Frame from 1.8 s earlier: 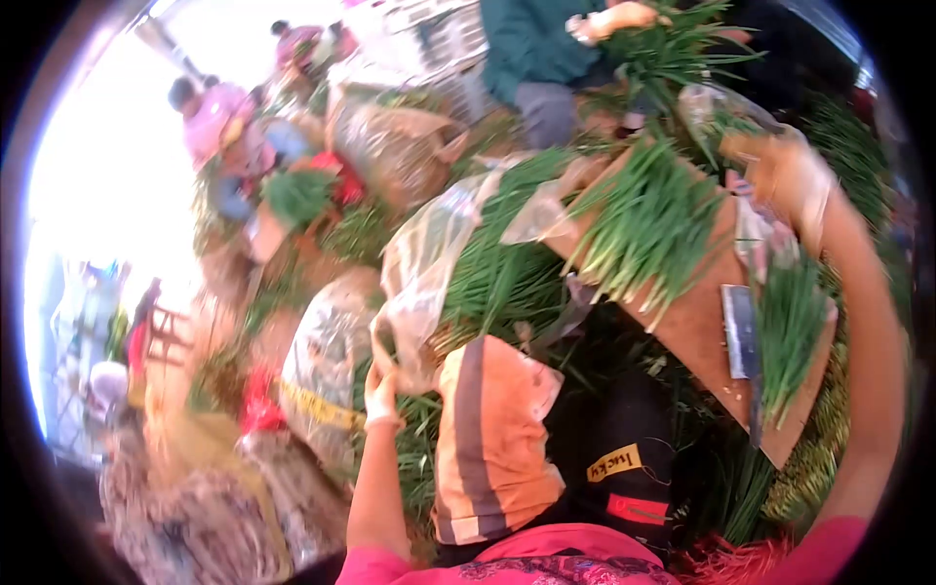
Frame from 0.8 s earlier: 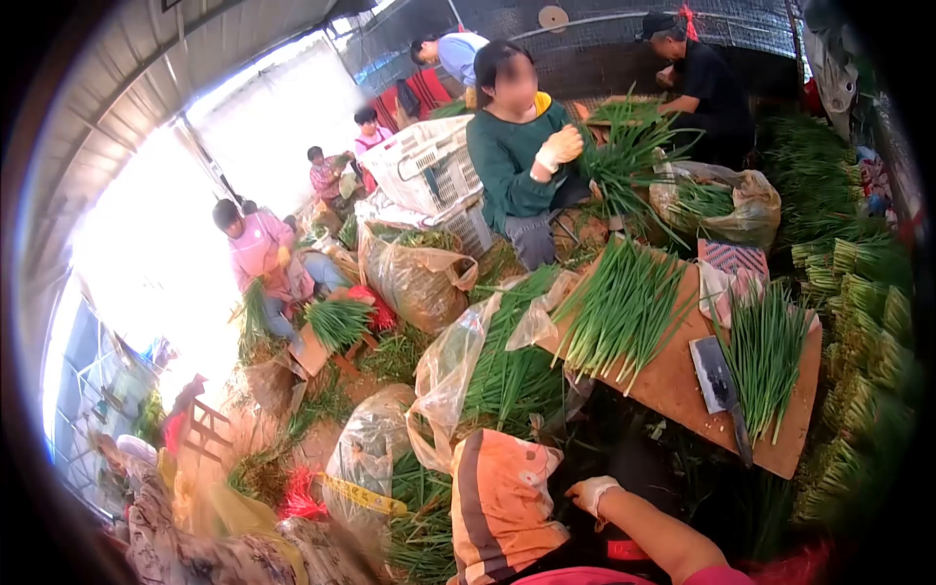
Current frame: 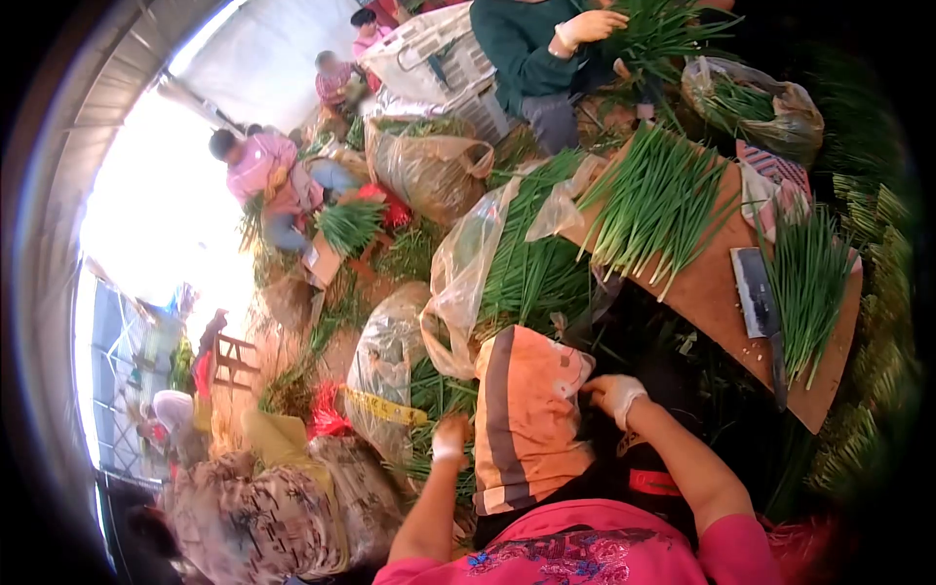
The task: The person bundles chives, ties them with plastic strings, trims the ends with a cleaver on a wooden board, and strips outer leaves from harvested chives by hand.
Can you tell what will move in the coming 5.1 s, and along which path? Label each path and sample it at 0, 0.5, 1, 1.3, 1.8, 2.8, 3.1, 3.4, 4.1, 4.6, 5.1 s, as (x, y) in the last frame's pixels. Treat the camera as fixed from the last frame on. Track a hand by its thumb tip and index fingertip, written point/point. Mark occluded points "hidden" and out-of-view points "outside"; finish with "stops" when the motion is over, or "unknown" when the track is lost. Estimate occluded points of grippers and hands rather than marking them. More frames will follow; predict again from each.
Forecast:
bunch of green chives: hidden hidden hidden hidden (514, 290) (504, 272) (514, 281) (500, 282) (469, 215) (523, 141) (683, 328)
large clear plastic bag of chives: (509, 256) (498, 252) (479, 247) (470, 247) (461, 256) (524, 248) stops
left hand: (465, 416)/(468, 415) (476, 324)/(472, 309) (443, 285)/(421, 269) (443, 288)/(420, 270) (440, 319)/(424, 307) (475, 339)/(463, 311) (515, 293)/(513, 271) (512, 302)/(507, 275) (492, 342)/(479, 315) (464, 362)/(481, 335) (617, 320)/(669, 341)
right hand: (595, 395)/(586, 389) (548, 309)/(534, 299) (498, 290)/(485, 286) (473, 315)/(452, 290) (478, 339)/(466, 320) (502, 283)/(492, 254) (497, 302)/(477, 263) (483, 301)/(466, 280) (489, 128)/(485, 109) outside (610, 463)/(600, 453)

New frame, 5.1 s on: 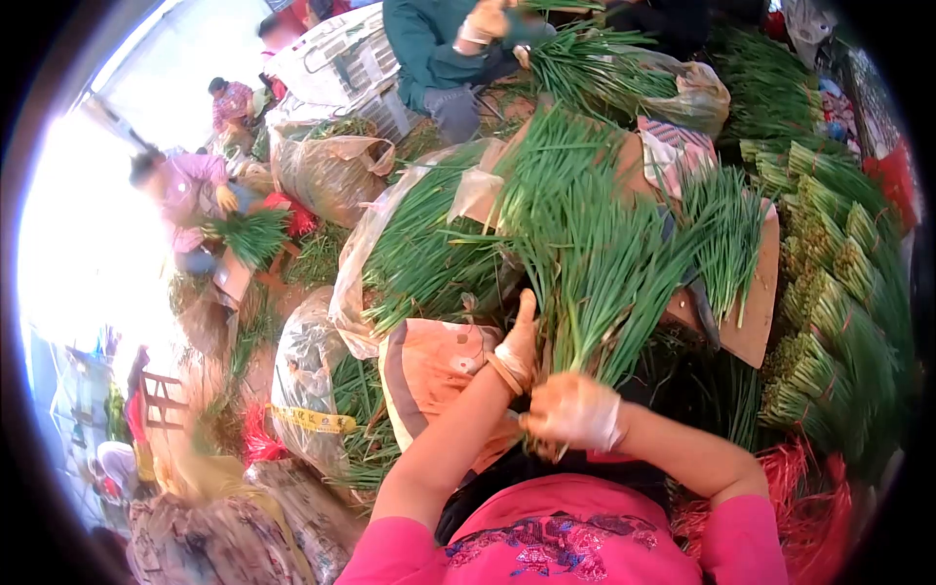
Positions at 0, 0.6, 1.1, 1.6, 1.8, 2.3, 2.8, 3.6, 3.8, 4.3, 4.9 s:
bunch of green chives: (592, 285) (607, 304) (602, 316) (624, 221) (629, 177) (663, 71) (657, 90) (597, 179) (422, 382) (408, 390) (418, 388)
left hand: (525, 286)/(582, 302) (571, 317)/(581, 321) (552, 296)/(581, 306) (608, 312)/(603, 262) (578, 241)/(611, 229) (656, 149)/(656, 115) (630, 123)/(620, 102) outside (297, 387)/(310, 372) (316, 437)/(323, 421) (312, 441)/(316, 424)
right hand: (545, 426)/(532, 418) (573, 444)/(534, 409) (654, 345)/(649, 342) (617, 308)/(621, 273) (633, 281)/(639, 232) (675, 149)/(687, 105) (696, 124)/(684, 111) (755, 195)/(737, 204) (689, 295)/(681, 270) (480, 354)/(495, 300) (543, 303)/(522, 290)

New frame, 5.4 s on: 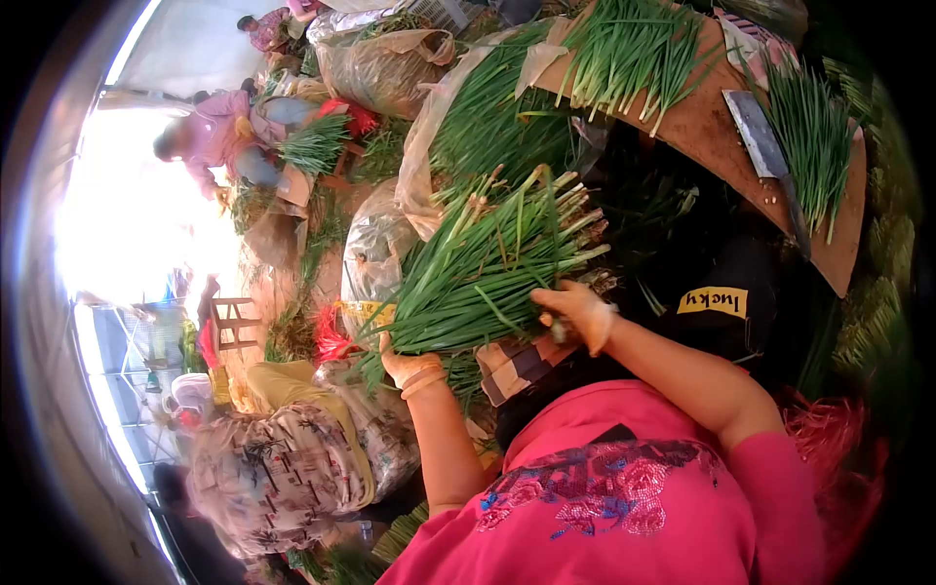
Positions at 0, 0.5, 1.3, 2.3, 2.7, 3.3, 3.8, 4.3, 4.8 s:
bunch of green chives: (483, 278) (499, 266) (456, 301) (456, 313) (434, 308) (438, 305) (473, 334) stops
left hand: (380, 330)/(388, 310) (404, 316)/(415, 299) (356, 332)/(373, 313) (336, 332)/(346, 315) (326, 318)/(318, 302) (331, 305)/(313, 299) (359, 325)/(376, 320) (350, 322)/(349, 317) (354, 328)/(347, 317)
right hand: (534, 283)/(540, 302) (565, 351)/(538, 343) (685, 155)/(664, 154) (650, 177)/(637, 169) (509, 271)/(494, 242) (397, 231)/(396, 221) (635, 301)/(631, 292) (527, 237)/(529, 224) (536, 242)/(539, 245)

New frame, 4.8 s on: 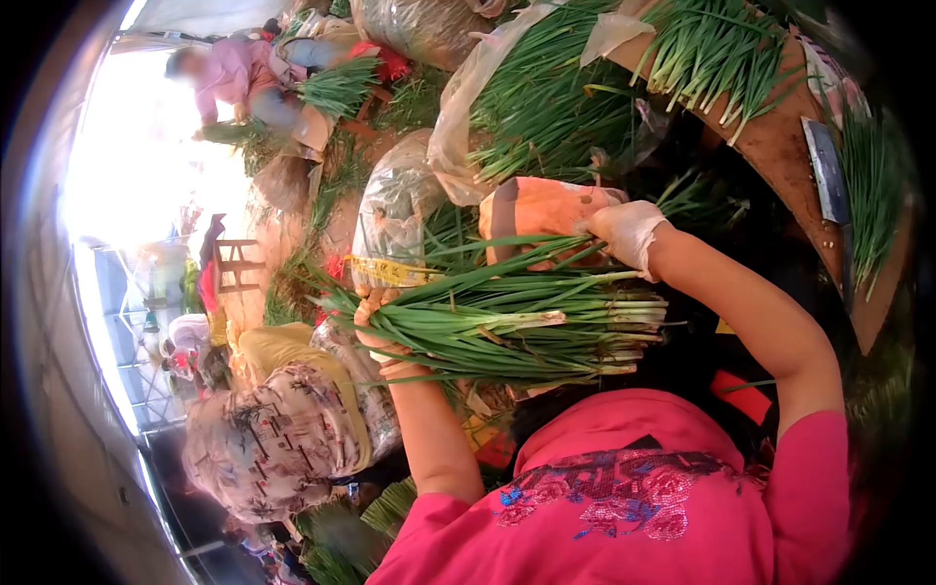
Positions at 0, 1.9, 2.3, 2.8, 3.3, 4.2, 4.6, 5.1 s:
bunch of green chives: (497, 322) (449, 337) (505, 324) (510, 324) (511, 321) (471, 328) (462, 338) (498, 328)
left hand: (368, 305)/(361, 290) (335, 325)/(339, 313) (367, 320)/(375, 310) (366, 319)/(369, 307) (363, 306)/(364, 294) (343, 294)/(349, 256) (353, 317)/(350, 304) (362, 318)/(366, 314)
right hand: (591, 234)/(592, 238) (488, 328)/(484, 332) (830, 194)/(813, 191) (711, 213)/(707, 203) (675, 195)/(678, 197) (470, 261)/(467, 256) (550, 326)/(562, 304) (706, 285)/(682, 268)

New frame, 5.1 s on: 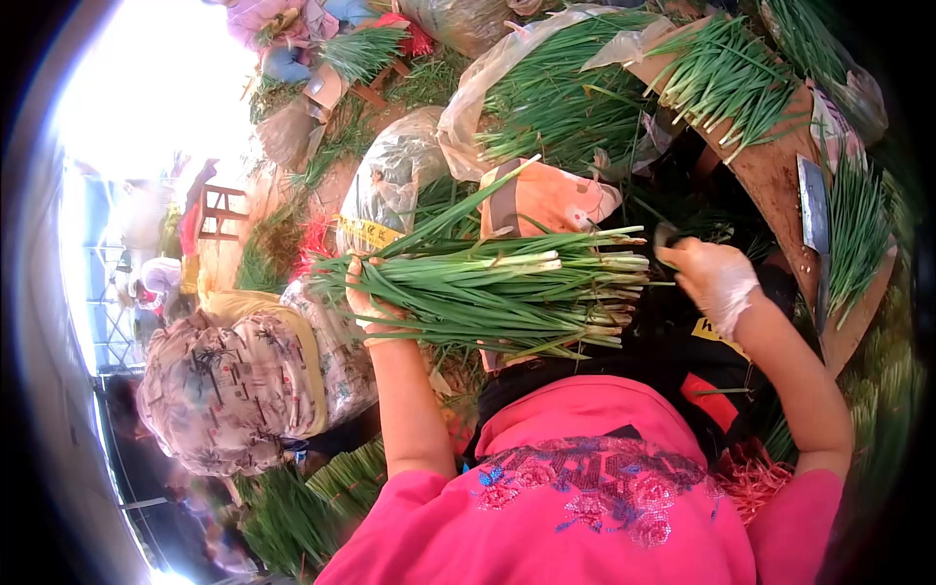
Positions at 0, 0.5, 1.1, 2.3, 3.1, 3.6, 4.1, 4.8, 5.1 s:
bunch of green chives: (483, 292) (485, 288) (484, 292) (498, 288) (503, 287) (498, 288) stops
left hand: (352, 260)/(356, 257) (356, 276)/(356, 270) (357, 273)/(360, 269) (376, 305)/(386, 294) (382, 306)/(392, 298) (385, 310)/(382, 304) (377, 310)/(379, 299) (371, 299)/(368, 293) (374, 302)/(374, 298)
right hand: (688, 277)/(668, 258) (632, 214)/(619, 221) (619, 238)/(602, 231) (658, 298)/(664, 285) (736, 278)/(724, 249) (699, 197)/(680, 202) (668, 292)/(677, 260) (610, 314)/(599, 302) (733, 290)/(732, 277)

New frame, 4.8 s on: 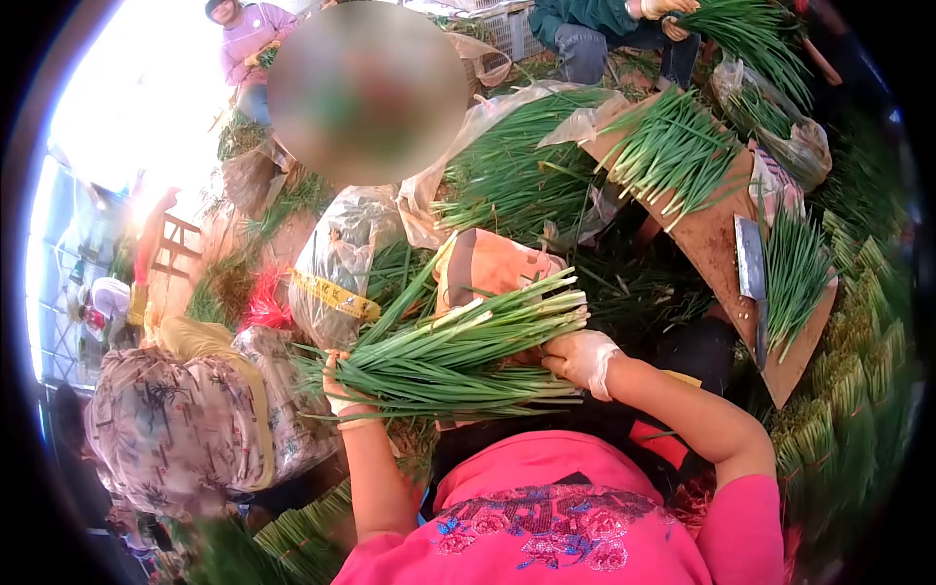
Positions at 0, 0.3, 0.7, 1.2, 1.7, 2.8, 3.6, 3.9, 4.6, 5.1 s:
bunch of green chives: (446, 358) (447, 354) (427, 364) (430, 368) (415, 396) (419, 376) (395, 364) (493, 292) (868, 182) (820, 145)
left hand: (331, 355)/(328, 348) (332, 358)/(332, 354) (322, 358)/(326, 356) (322, 356)/(322, 354) (338, 386)/(332, 367) (322, 358)/(324, 346) (392, 333)/(395, 308) (505, 234)/(504, 196) (653, 148)/(639, 74) (826, 192)/(809, 143)
right hand: (560, 371)/(549, 361) (674, 342)/(672, 331) (529, 359)/(513, 349) (571, 366)/(573, 359) (448, 290)/(424, 260) (529, 281)/(537, 272) (429, 402)/(415, 269) (491, 377)/(508, 222) (880, 144)/(857, 111) (829, 139)/(819, 99)

